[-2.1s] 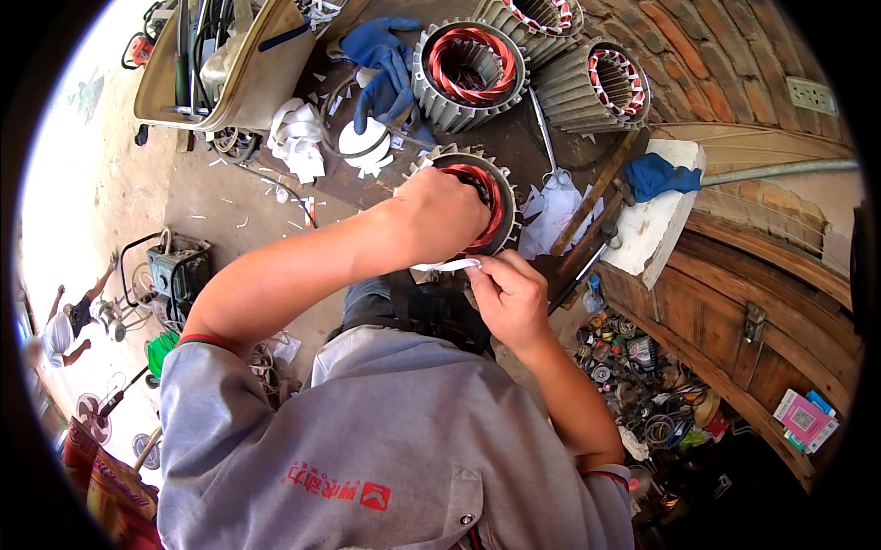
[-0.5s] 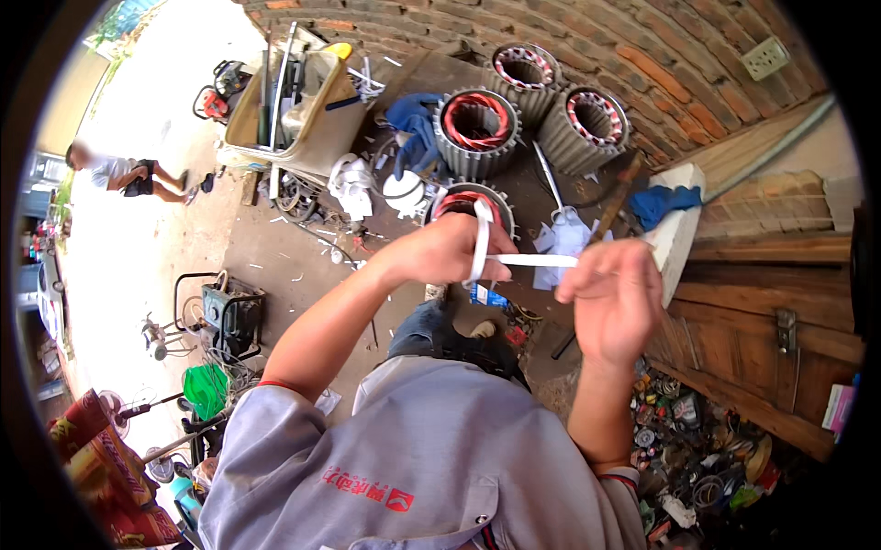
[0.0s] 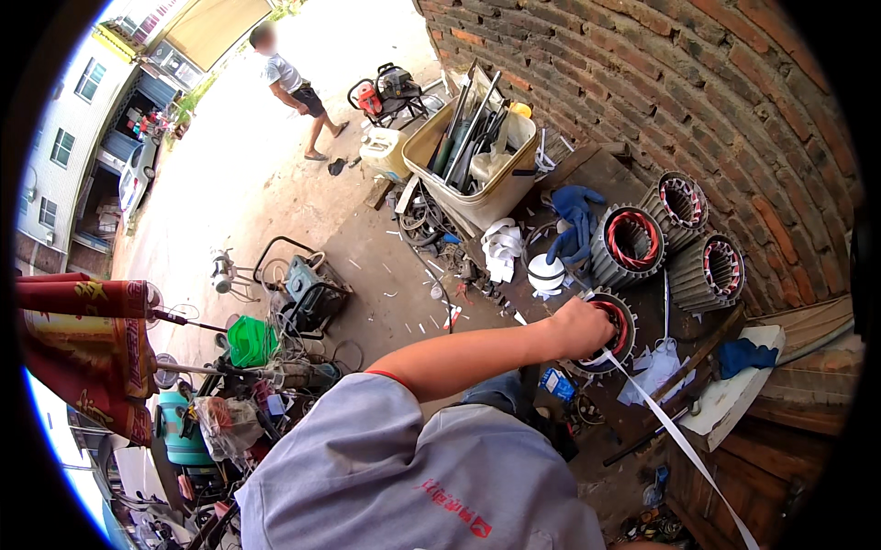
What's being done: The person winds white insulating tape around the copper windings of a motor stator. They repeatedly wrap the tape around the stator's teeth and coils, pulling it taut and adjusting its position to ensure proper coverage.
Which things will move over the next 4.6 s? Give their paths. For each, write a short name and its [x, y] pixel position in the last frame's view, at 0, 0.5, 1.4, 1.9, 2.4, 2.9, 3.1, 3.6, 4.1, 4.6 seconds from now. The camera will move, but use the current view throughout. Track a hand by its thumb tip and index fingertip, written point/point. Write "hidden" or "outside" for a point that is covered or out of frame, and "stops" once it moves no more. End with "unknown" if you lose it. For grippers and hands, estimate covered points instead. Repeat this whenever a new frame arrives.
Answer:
strip of white insulating tape: [674, 433] [680, 433] [599, 355] [601, 359] [584, 379] [585, 378] [588, 372] [589, 376] [576, 385] [580, 380]
left hand: [590, 344]/[591, 336] [592, 342]/[584, 335] [607, 357]/[604, 351] [589, 357]/[601, 347] [572, 409]/[584, 402] [580, 362]/[589, 355] [579, 353]/[583, 348] [578, 369]/[581, 361] stops

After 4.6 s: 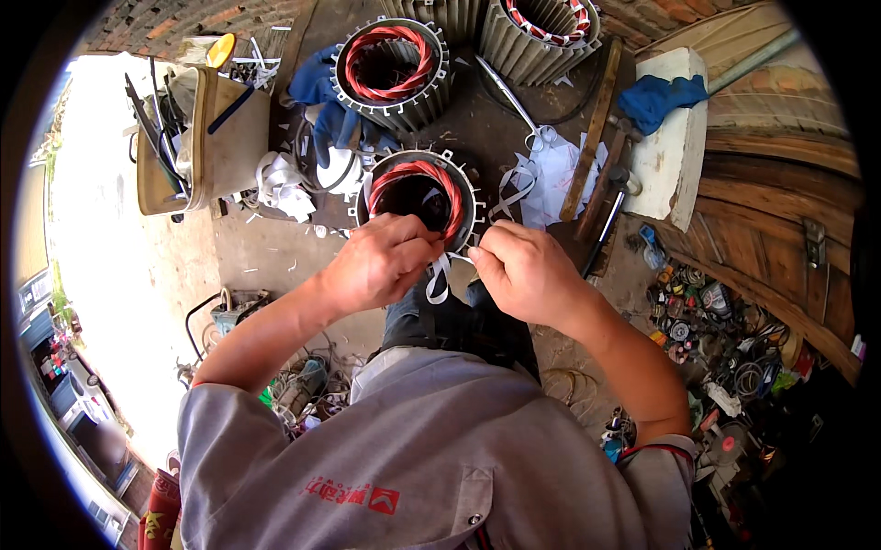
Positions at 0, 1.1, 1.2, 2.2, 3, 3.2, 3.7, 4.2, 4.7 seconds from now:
finned motor stator with red windings: [416, 206] [416, 207] [415, 206] [409, 209] [394, 204] stops
strip of white insulating tape: [443, 272] [518, 238] [515, 236] [461, 241] [385, 409] [366, 434] [354, 355] [350, 296] [404, 231]
left hand: [425, 259]/[428, 256] [430, 267]/[426, 265] [429, 266]/[426, 264] [365, 189]/[374, 163] [305, 343]/[308, 325] [214, 382]/[214, 355] [237, 338]/[249, 326] [239, 292]/[248, 289] [261, 290]/[261, 270]
right hand: [482, 249]/[494, 265] [534, 240]/[580, 235] [535, 238]/[580, 231] [477, 226]/[459, 220] [467, 464]/[458, 431] [544, 432]/[533, 413] [568, 310]/[565, 300] [550, 279]/[548, 268] [561, 267]/[538, 261]

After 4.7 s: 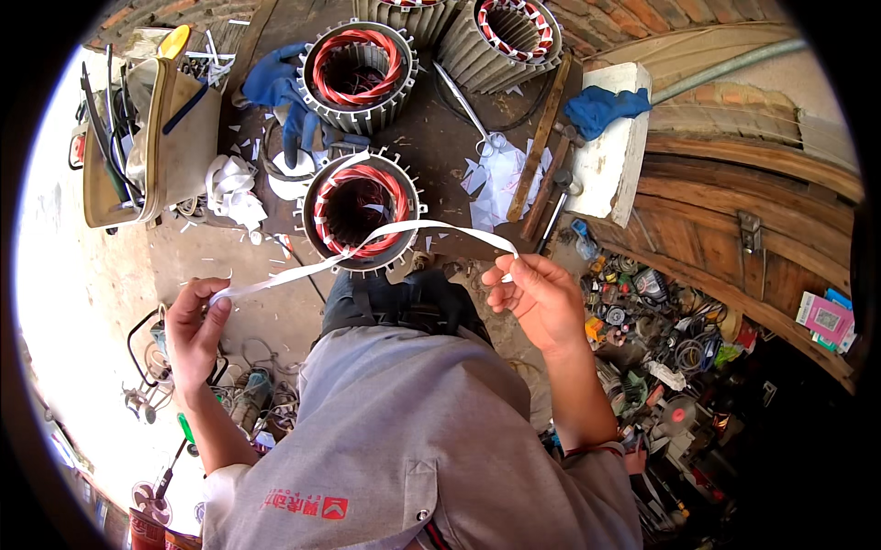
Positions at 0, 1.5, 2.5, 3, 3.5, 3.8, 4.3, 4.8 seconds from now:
strip of white insulating tape: [372, 236] [449, 256] [296, 295] [298, 266] [315, 293] [313, 266] [360, 280] [335, 307]
left hand: [221, 305]/[220, 284] [434, 336]/[438, 353] [253, 287]/[258, 274] [277, 260]/[282, 253] [291, 353]/[295, 311] [277, 319]/[286, 313] [348, 234]/[355, 224] [347, 211]/[343, 203]
right hand: [521, 264]/[499, 260] [498, 293]/[489, 281] [426, 289]/[433, 296] [424, 234]/[419, 252] [405, 245]/[405, 252] [398, 248]/[405, 249] [384, 277]/[381, 266] [360, 327]/[361, 323]

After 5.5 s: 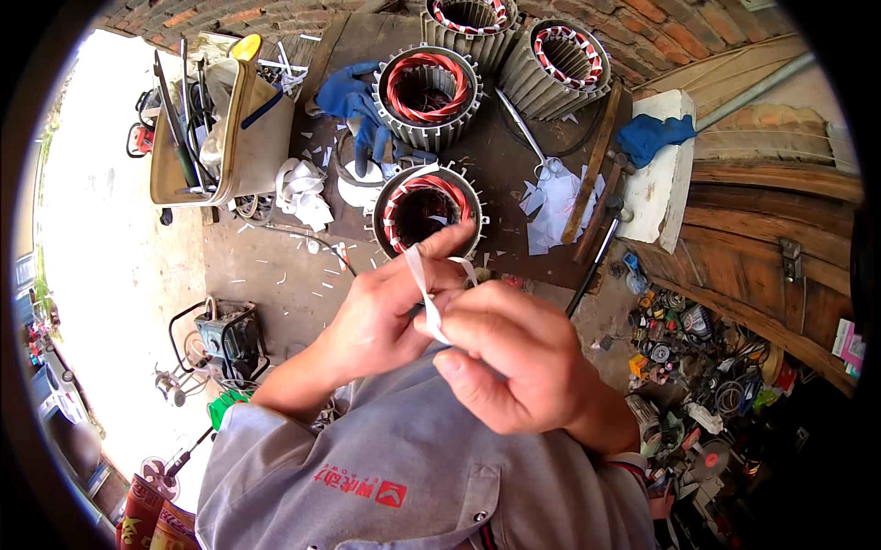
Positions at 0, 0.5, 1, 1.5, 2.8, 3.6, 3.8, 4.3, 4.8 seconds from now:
strip of white insulating tape: [428, 302] [378, 262] [573, 341] [575, 288] [407, 275] [429, 253] [437, 259] [436, 286] [437, 262]
left hand: [449, 301]/[451, 291] [460, 237]/[473, 206] [418, 238]/[424, 231] [414, 237]/[420, 233] [409, 250]/[402, 234] [411, 237]/[418, 250] [408, 239]/[414, 223] [423, 291]/[428, 280] [419, 262]/[427, 252]
right hand: [448, 351]/[446, 319] [485, 254]/[476, 255] [789, 452]/[759, 468] [752, 343]/[737, 338] [441, 257]/[434, 242] [443, 229]/[445, 229] [449, 238]/[434, 234] [451, 268]/[442, 284] [433, 276]/[441, 282]

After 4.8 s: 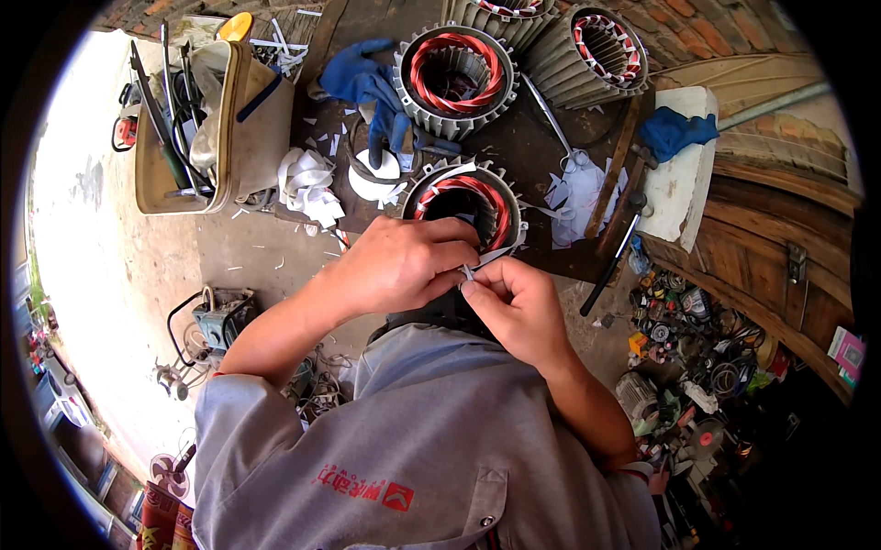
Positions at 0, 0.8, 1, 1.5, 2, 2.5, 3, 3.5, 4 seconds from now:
strip of white insulating tape: [472, 269] [471, 271] [468, 291] [600, 260] [547, 269] [526, 278] [568, 335] [469, 413] [431, 328]
left hand: [453, 270]/[462, 259] [442, 267]/[458, 259] [446, 274]/[459, 267] [438, 277]/[455, 270] [467, 302]/[456, 265] [468, 287]/[445, 278] [499, 284]/[492, 254] [338, 380]/[331, 354] [336, 369]/[347, 356]
right hand: [469, 285]/[477, 291] [479, 294]/[489, 286] [497, 265]/[494, 245] [643, 256]/[645, 283] [565, 269]/[570, 263] [536, 284]/[573, 293] [563, 390]/[577, 380] [605, 385]/[608, 377] [624, 285]/[612, 281]

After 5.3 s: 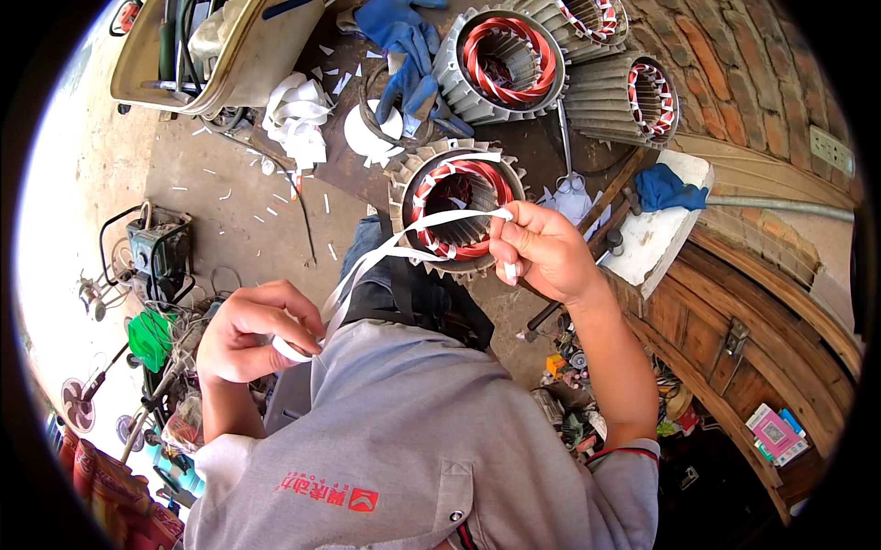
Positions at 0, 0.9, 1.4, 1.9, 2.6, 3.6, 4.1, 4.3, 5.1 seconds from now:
strip of white insulating tape: [385, 247] [381, 249] [454, 287] [584, 265] [506, 271] [566, 266] [459, 250] [468, 233] [469, 266]
left hand: [305, 366]/[313, 351] [283, 370]/[313, 308] [454, 214]/[449, 211] [419, 285]/[418, 284] [519, 288]/[529, 253] [485, 234]/[485, 221] [467, 251]/[470, 225] [454, 247]/[472, 214] [471, 316]/[489, 314]
right hand: [506, 225]/[495, 232] [492, 279]/[480, 276] [485, 294]/[480, 293] [637, 307]/[612, 264] [593, 280]/[566, 285] [669, 280]/[654, 278] [497, 233]/[501, 222] [501, 206]/[499, 202] [478, 272]/[476, 280]

